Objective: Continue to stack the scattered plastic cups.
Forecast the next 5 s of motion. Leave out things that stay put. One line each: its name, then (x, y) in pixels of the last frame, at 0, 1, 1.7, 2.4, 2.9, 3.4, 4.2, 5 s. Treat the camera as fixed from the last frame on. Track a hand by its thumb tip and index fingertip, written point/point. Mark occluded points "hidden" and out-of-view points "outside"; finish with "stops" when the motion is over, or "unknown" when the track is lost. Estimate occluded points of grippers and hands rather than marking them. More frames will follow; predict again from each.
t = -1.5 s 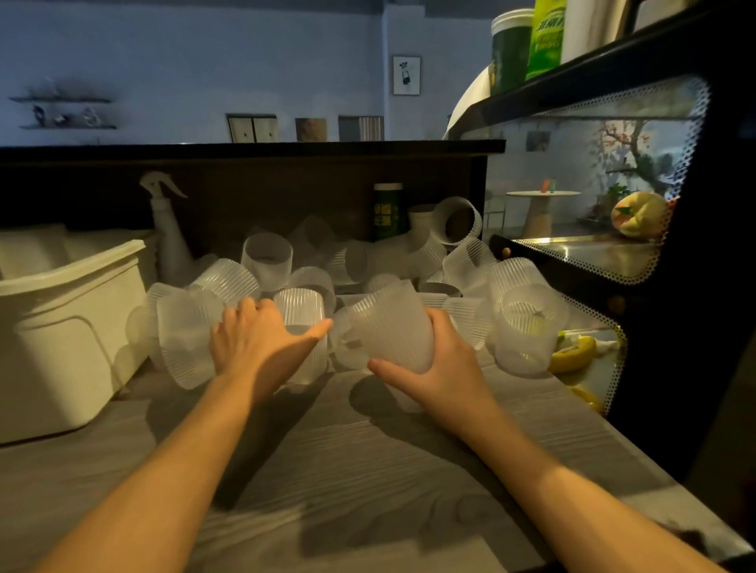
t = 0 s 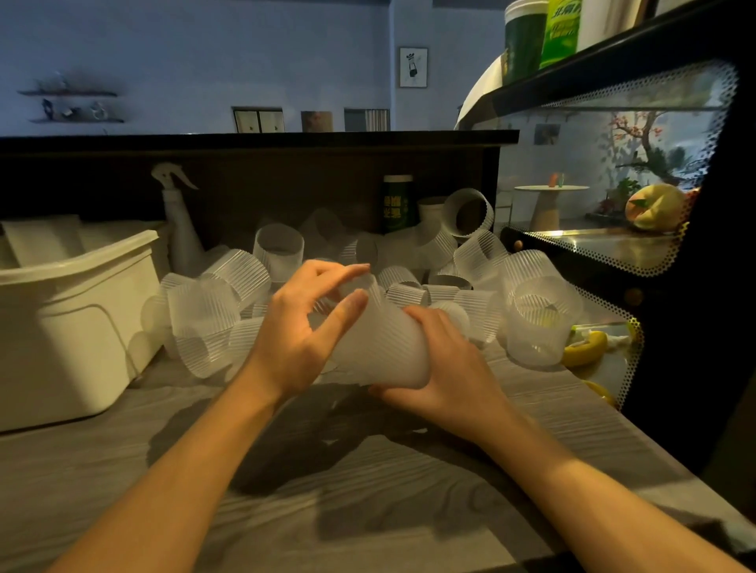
stack of ribbed clear plastic cups: (387, 343) (388, 329) (383, 332) (376, 338) (381, 329) (383, 328) (397, 330) (401, 317)
ribbed clear plastic cup: (203, 317) (198, 266) (313, 278) hidden hidden hidden hidden hidden
ribbed clear plastic cup: (239, 279) (239, 279) (239, 279) (239, 279) (239, 279) (228, 277) (343, 297) hidden
left hand: (357, 290)/(367, 262) (222, 261)/(156, 237) (301, 272)/(306, 256) (320, 254)/(308, 217) (271, 309)/(212, 283) (273, 285)/(213, 257) (370, 307)/(358, 246) (311, 286)/(287, 242)
right hand: (371, 392)/(393, 310) (367, 375)/(401, 308) (366, 382)/(398, 305) (365, 389)/(394, 306) (366, 379)/(400, 304) (368, 374)/(404, 305) (368, 369)/(406, 298) (380, 359)/(421, 298)

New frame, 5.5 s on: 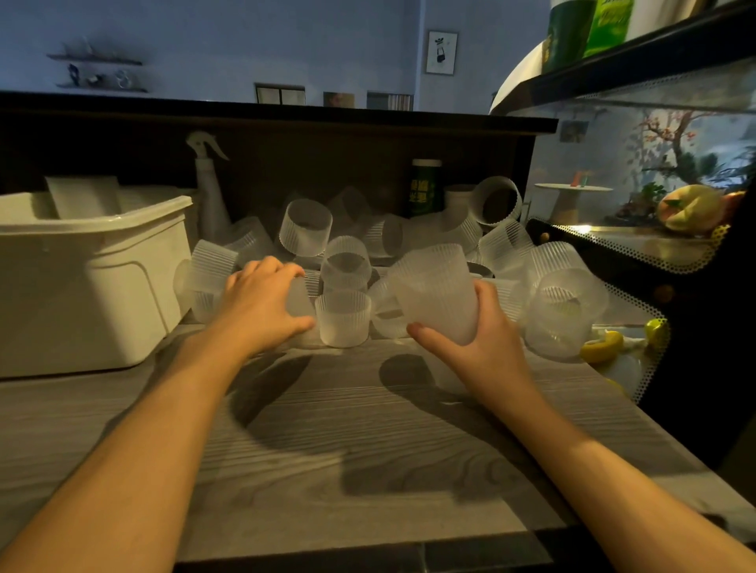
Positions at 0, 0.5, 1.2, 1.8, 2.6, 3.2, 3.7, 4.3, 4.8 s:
stack of ribbed clear plastic cups: (436, 298) (420, 302) (416, 307) (431, 292) (430, 288) (386, 322) (379, 334) (395, 308) (396, 308)
ribbed clear plastic cup: (292, 301) (303, 235) (388, 263) hidden hidden hidden hidden hidden hidden
ribbed clear plastic cup: (305, 227) (305, 227) (305, 227) (305, 227) (323, 196) (330, 285) hidden hidden hidden
ribbed clear plastic cup: (248, 315) (248, 315) (248, 315) (248, 315) (248, 315) (248, 315) (248, 315) (247, 311) (294, 269)
left hand: (318, 316)/(303, 263) (294, 210)/(292, 207) (388, 253)/(372, 213) (333, 236)/(279, 182) (326, 207)/(295, 174) (327, 257)/(337, 241) (354, 284)/(362, 232) (261, 334)/(235, 283) (284, 244)/(290, 232)
right hand: (412, 330)/(454, 282) (397, 342)/(438, 276) (395, 349)/(435, 280) (411, 325)/(453, 278) (407, 321)/(451, 274) (381, 367)/(406, 293) (373, 377)/(394, 304) (383, 359)/(420, 281) (386, 360)/(420, 282)

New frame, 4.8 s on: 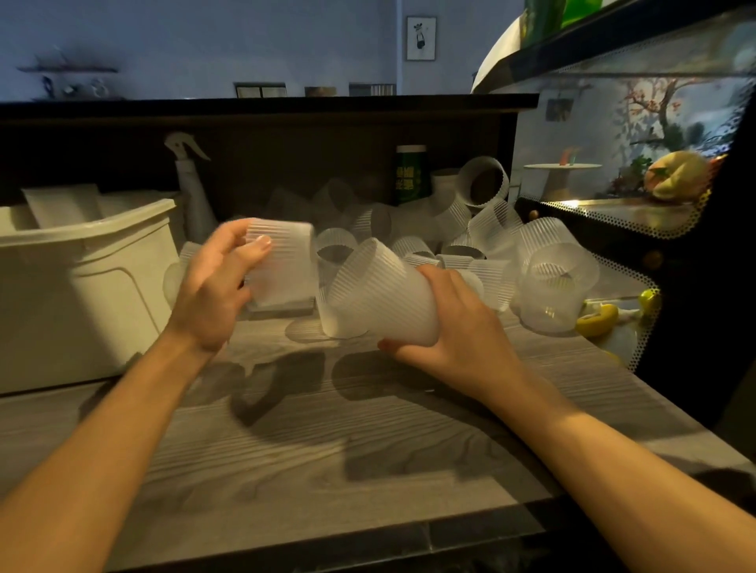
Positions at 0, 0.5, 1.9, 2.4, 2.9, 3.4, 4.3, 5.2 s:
stack of ribbed clear plastic cups: (387, 295) (384, 316) (419, 272) (393, 289) (399, 279) (396, 276) (397, 272) (369, 304)
ribbed clear plastic cup: (280, 262) (351, 303) hidden hidden hidden hidden hidden hidden
ribbed clear plastic cup: (340, 314) hidden (289, 261) (310, 241) (366, 253) hidden hidden hidden
ribbed clear plastic cup: (263, 286) (263, 286) (263, 286) (263, 286) (263, 286) (263, 286) (256, 272) (329, 285)
left hand: (268, 237)/(274, 226) (350, 285)/(347, 230) (286, 249)/(275, 247) (294, 235)/(288, 212) (342, 265)/(342, 215) (265, 309)/(253, 250) (270, 280)/(239, 230) (328, 242)/(346, 229)
right hand: (381, 348)/(410, 267) (379, 363)/(395, 285) (402, 316)/(447, 259) (384, 339)/(420, 266) (388, 332)/(424, 262) (386, 326)/(424, 263) (385, 322)/(425, 261) (369, 353)/(396, 281)

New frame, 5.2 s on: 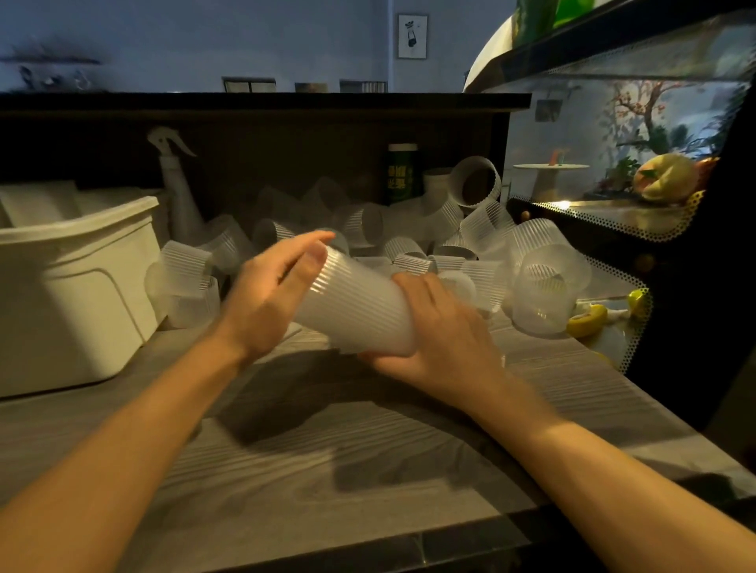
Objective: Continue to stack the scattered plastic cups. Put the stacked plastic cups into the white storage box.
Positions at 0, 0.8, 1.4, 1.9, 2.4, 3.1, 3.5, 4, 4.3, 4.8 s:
stack of ribbed clear plastic cups: (360, 307) (408, 266) (409, 268) (375, 297) (362, 282) (140, 114) outside outside outside outside
ribbed clear plastic cup: hidden (286, 296) (261, 219) (314, 255) hidden hidden hidden hidden hidden hidden
left hand: (318, 244)/(336, 230) (309, 308)/(268, 256) (234, 196)/(234, 193) (300, 230)/(311, 198) (273, 222)/(322, 221) outside/(113, 90) outside outside outside outside
right hand: (360, 357)/(387, 283) (389, 312)/(439, 262) (395, 306)/(439, 252) (364, 345)/(398, 263) (361, 340)/(399, 254) (153, 183)/(195, 90) outside outside/(16, 188) outside/(20, 228) (21, 244)/(45, 236)

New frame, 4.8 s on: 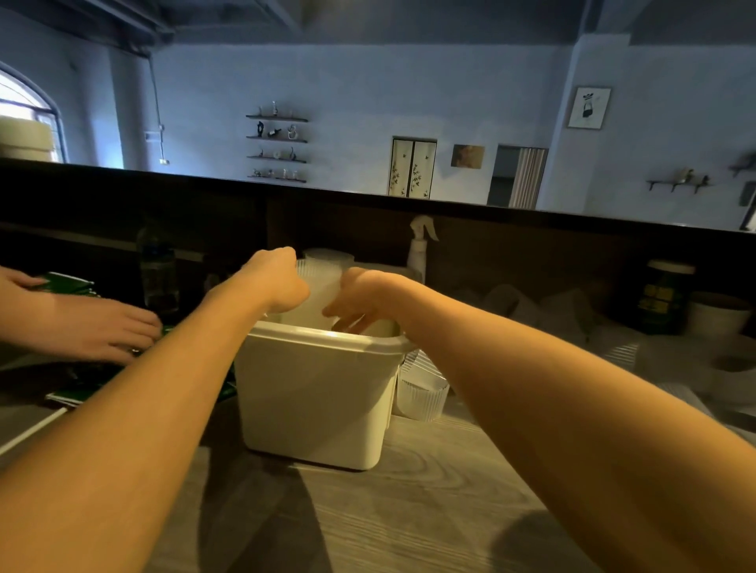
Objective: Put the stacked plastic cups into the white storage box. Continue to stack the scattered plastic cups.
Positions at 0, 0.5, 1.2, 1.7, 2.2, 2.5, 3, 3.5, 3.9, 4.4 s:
stack of ribbed clear plastic cups: (305, 295) (321, 307) hidden hidden hidden hidden hidden hidden hidden hidden
short stack of ribbed clear plastic cups: hidden hidden (715, 490) (691, 480) (670, 473) (735, 509) (720, 528) (735, 570) (714, 522) (693, 501)
ribbed clear plastic cup: (425, 366) (425, 366) (425, 366) (425, 366) (437, 367) (462, 368) (618, 469) hidden hidden hidden
left hand: (296, 287)/(290, 263) (333, 270)/(324, 251) (579, 353)/(561, 344) (500, 395)/(489, 348) (425, 391)/(432, 344) (474, 380)/(457, 330) (650, 434)/(604, 419) outside/(683, 426) (515, 375)/(475, 320) (499, 361)/(461, 319)
right hand: (326, 315)/(334, 306) (340, 281)/(346, 274) (688, 352)/(676, 320) (639, 434)/(702, 461) (624, 467)/(661, 419) (681, 517)/(709, 436) (666, 544)/(692, 439) (652, 568)/(659, 459) (658, 537)/(691, 441) (642, 515)/(676, 430)

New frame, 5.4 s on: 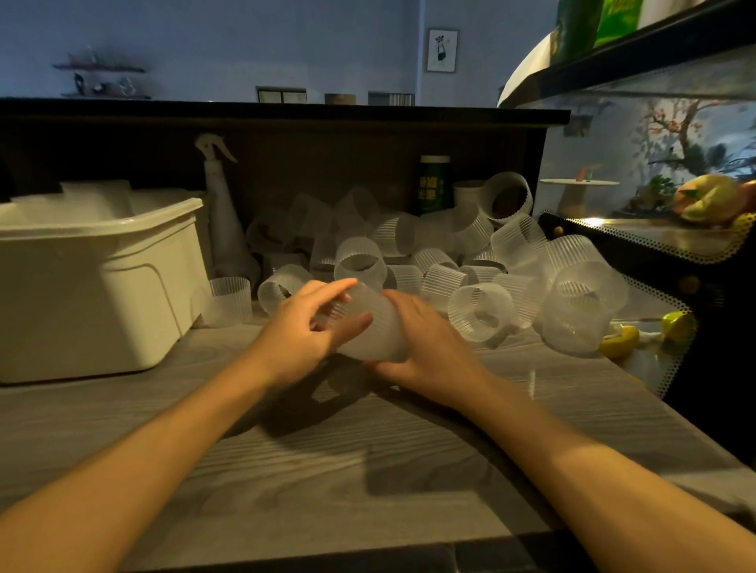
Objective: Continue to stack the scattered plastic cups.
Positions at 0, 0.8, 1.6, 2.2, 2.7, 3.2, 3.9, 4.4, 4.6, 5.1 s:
short stack of ribbed clear plastic cups: (378, 327) (453, 269) (433, 286) (408, 310) (550, 329) (606, 348) (589, 354) (612, 345) (621, 337) (634, 342)
ribbed clear plastic cup: (359, 262) (361, 263) (367, 257) (379, 298) hidden hidden hidden hidden hidden hidden
ribbed clear plastic cup: (480, 312) (480, 312) (480, 312) (480, 312) (480, 312) (491, 307) (567, 323) hidden hidden hidden
left hand: (370, 311)/(357, 272) (360, 238)/(318, 259) (364, 244)/(347, 243) (404, 286)/(380, 244) (436, 295)/(410, 276) (524, 309)/(462, 277) (579, 294)/(576, 265) (596, 268)/(613, 270) (540, 255)/(531, 272) (596, 244)/(531, 253)
right hand: (364, 364)/(375, 288) (421, 293)/(474, 251) (407, 319)/(450, 251) (386, 346)/(405, 271) (514, 362)/(560, 293) (565, 372)/(619, 323) (564, 391)/(611, 316) (567, 377)/(629, 311) (582, 359)/(649, 319) (588, 352)/(651, 325)

